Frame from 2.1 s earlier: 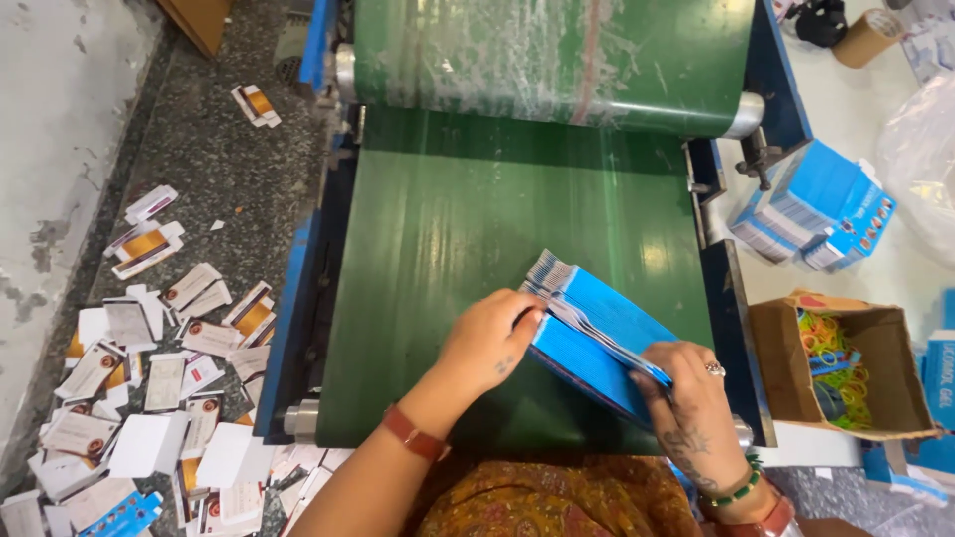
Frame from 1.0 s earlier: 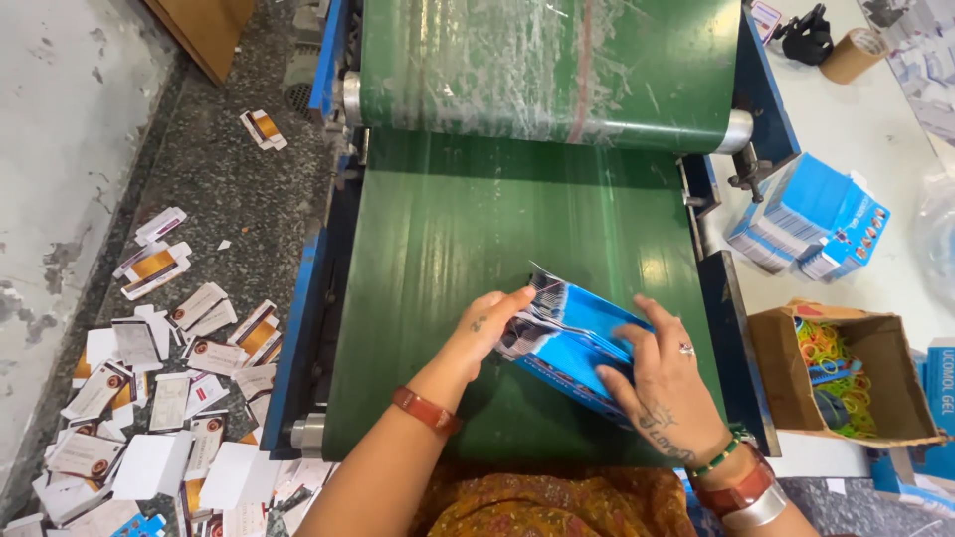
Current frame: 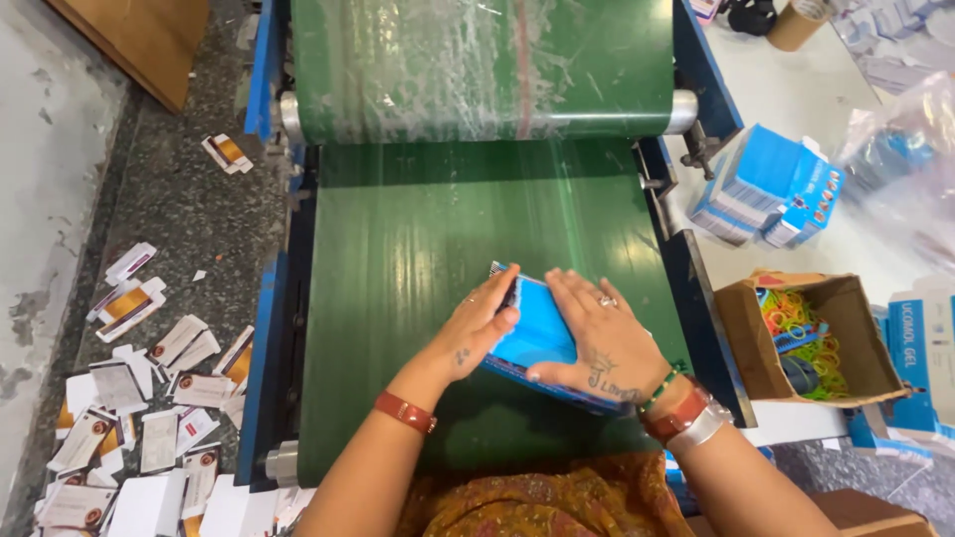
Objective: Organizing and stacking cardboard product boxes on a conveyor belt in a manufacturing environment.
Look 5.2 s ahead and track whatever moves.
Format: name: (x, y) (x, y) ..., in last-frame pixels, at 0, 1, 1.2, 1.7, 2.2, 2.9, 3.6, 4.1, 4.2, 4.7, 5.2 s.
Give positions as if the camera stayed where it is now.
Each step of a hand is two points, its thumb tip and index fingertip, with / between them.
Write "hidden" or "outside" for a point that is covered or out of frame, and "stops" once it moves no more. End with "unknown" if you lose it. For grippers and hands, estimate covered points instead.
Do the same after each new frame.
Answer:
large stack of flat blue cartons: (546, 337) (535, 317) (550, 335) (536, 336) stops
left hand: (518, 315)/(513, 269) (510, 356)/(474, 312) (532, 455)/(533, 384) (525, 341)/(575, 294) (514, 349)/(570, 306) (509, 351)/(567, 307) stops
right hand: (532, 380)/(554, 279) (602, 323)/(641, 274) (584, 337)/(597, 292) (598, 328)/(583, 303) (606, 330)/(587, 304) (610, 323)/(598, 306) (602, 342)/(592, 304) (600, 347)/(590, 311) (600, 347)/(590, 311) (612, 337)/(587, 315) (600, 348)/(587, 315)

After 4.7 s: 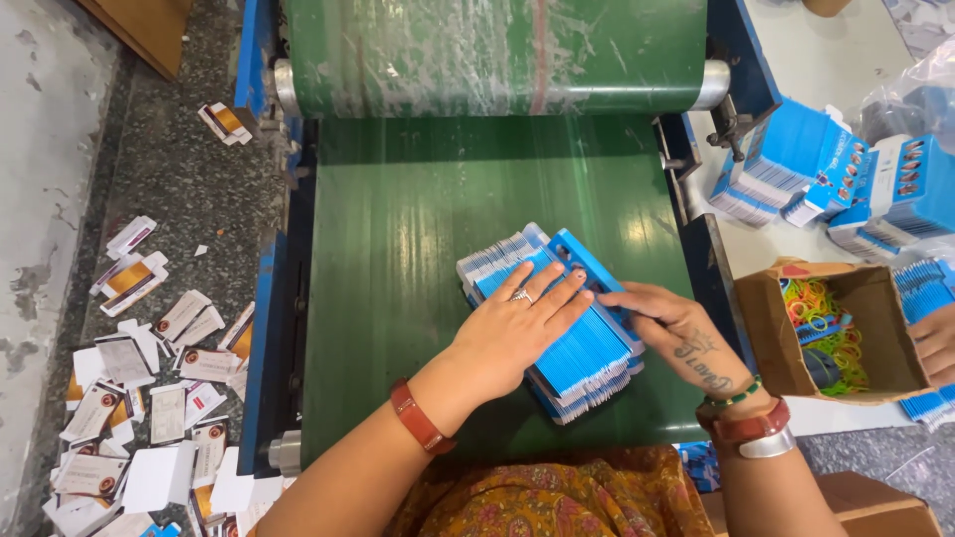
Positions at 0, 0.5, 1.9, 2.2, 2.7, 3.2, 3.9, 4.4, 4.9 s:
right hand: (634, 325)/(607, 301) (620, 336)/(607, 300) (621, 347)/(614, 327) (633, 338)/(623, 322) (621, 353)/(615, 334) (621, 354)/(616, 334) (620, 358)/(612, 335) (619, 360)/(613, 334) (633, 348)/(614, 339)

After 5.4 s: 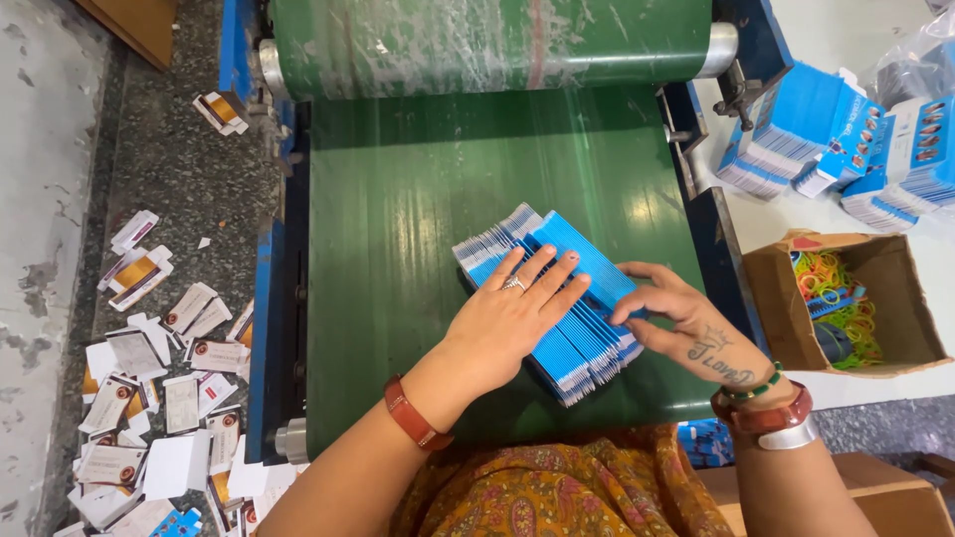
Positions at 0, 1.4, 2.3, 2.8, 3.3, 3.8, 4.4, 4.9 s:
right hand: (629, 333)/(619, 319) (618, 355)/(614, 333) (617, 355)/(618, 341) (612, 359)/(611, 341) (615, 348)/(604, 340) (622, 346)/(606, 343) (599, 364)/(606, 346) (600, 369)/(599, 340)

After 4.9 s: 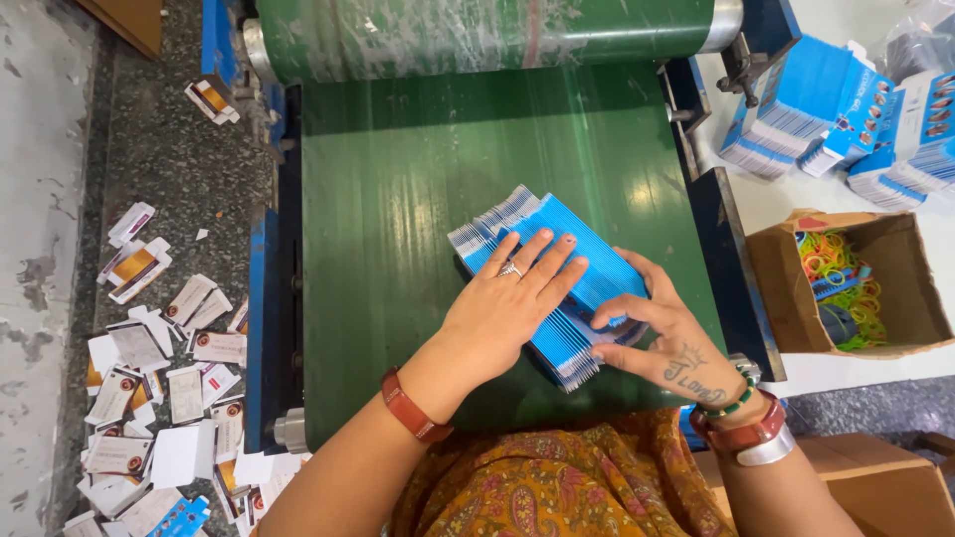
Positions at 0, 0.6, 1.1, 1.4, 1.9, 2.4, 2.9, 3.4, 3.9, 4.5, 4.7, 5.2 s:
right hand: (598, 356)/(597, 327) (611, 337)/(596, 329) (599, 352)/(599, 332) (608, 339)/(598, 326) (590, 359)/(594, 333) (587, 364)/(590, 336) (601, 341)/(586, 332) (577, 366)/(583, 341) (578, 366)/(585, 343) (602, 348)/(581, 342) (579, 366)/(583, 345) (583, 362)/(585, 341)

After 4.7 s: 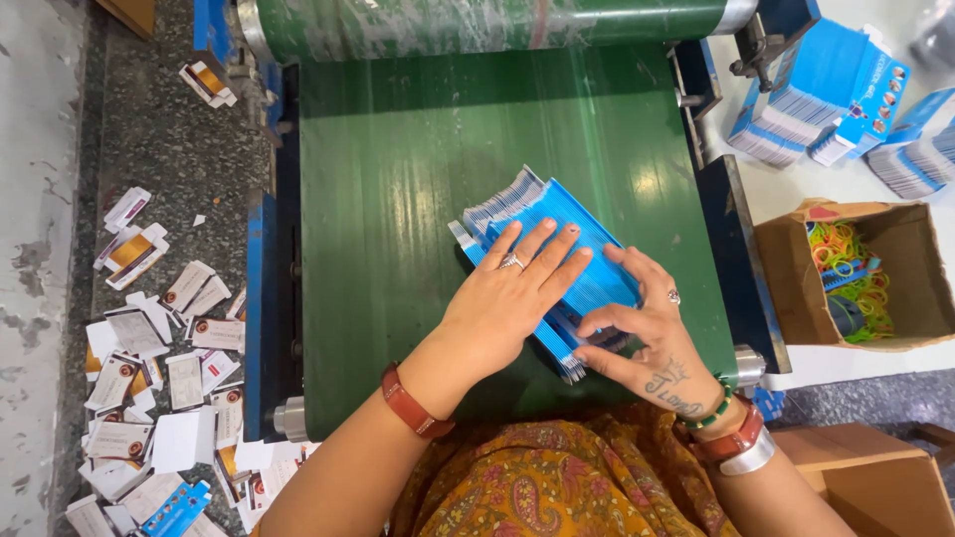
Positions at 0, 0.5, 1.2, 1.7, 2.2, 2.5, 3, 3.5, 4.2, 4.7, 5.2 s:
large stack of flat blue cartons: (549, 273) (547, 274) (547, 274) (547, 275) (549, 276) (556, 267) (571, 259) (553, 262) (543, 249) (560, 243) (555, 240)
left hand: (526, 299)/(584, 249) (521, 301)/(582, 249) (525, 300)/(584, 249) (527, 301)/(582, 250) (523, 302)/(583, 250) (531, 300)/(584, 250) (527, 297)/(568, 252) (525, 300)/(550, 274) (520, 304)/(531, 294) (482, 314)/(489, 294) (483, 292)/(492, 266)
right hand: (580, 359)/(585, 338) (585, 354)/(587, 334) (574, 363)/(583, 335) (577, 362)/(582, 336) (581, 356)/(583, 335) (606, 325)/(611, 296) (620, 303)/(635, 264) (604, 315)/(613, 271) (591, 315)/(583, 282) (536, 322)/(524, 293) (542, 306)/(559, 303)

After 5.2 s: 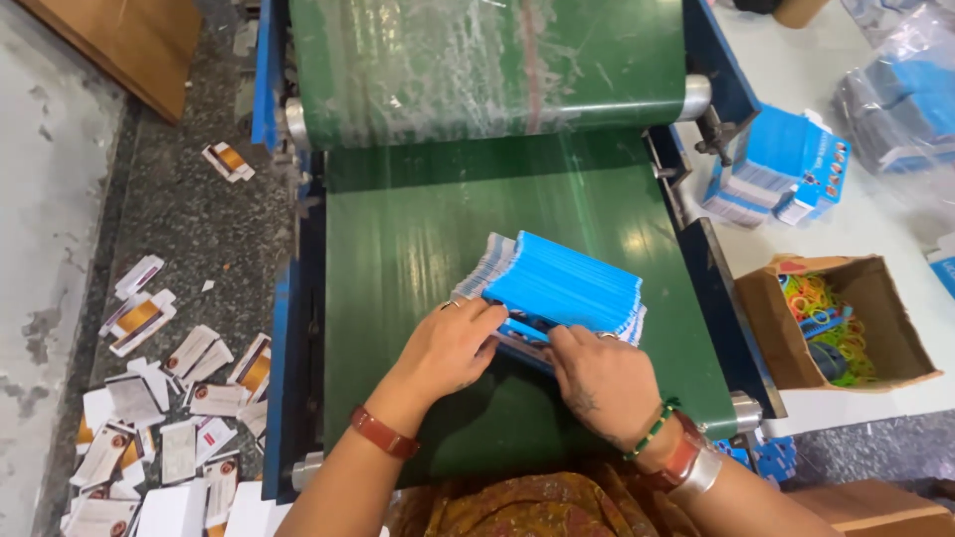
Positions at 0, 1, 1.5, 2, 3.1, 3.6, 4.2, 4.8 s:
small bunch of flat blue cartons: (534, 337) (591, 362) (732, 329) (850, 348) (843, 353) stops
left hand: (492, 343)/(501, 320) (487, 347)/(481, 326) (562, 344)/(592, 267) (559, 344)/(592, 259) (555, 338)/(566, 248) (556, 336)/(563, 248) (556, 326)/(566, 247) (567, 335)/(565, 251)
right hand: (546, 355)/(561, 352) (630, 370)/(631, 356) (733, 357)/(751, 320) (876, 327)/(903, 317) (626, 323)/(616, 321) (623, 326)/(622, 332) (633, 321)/(642, 323) (638, 293)/(648, 283)

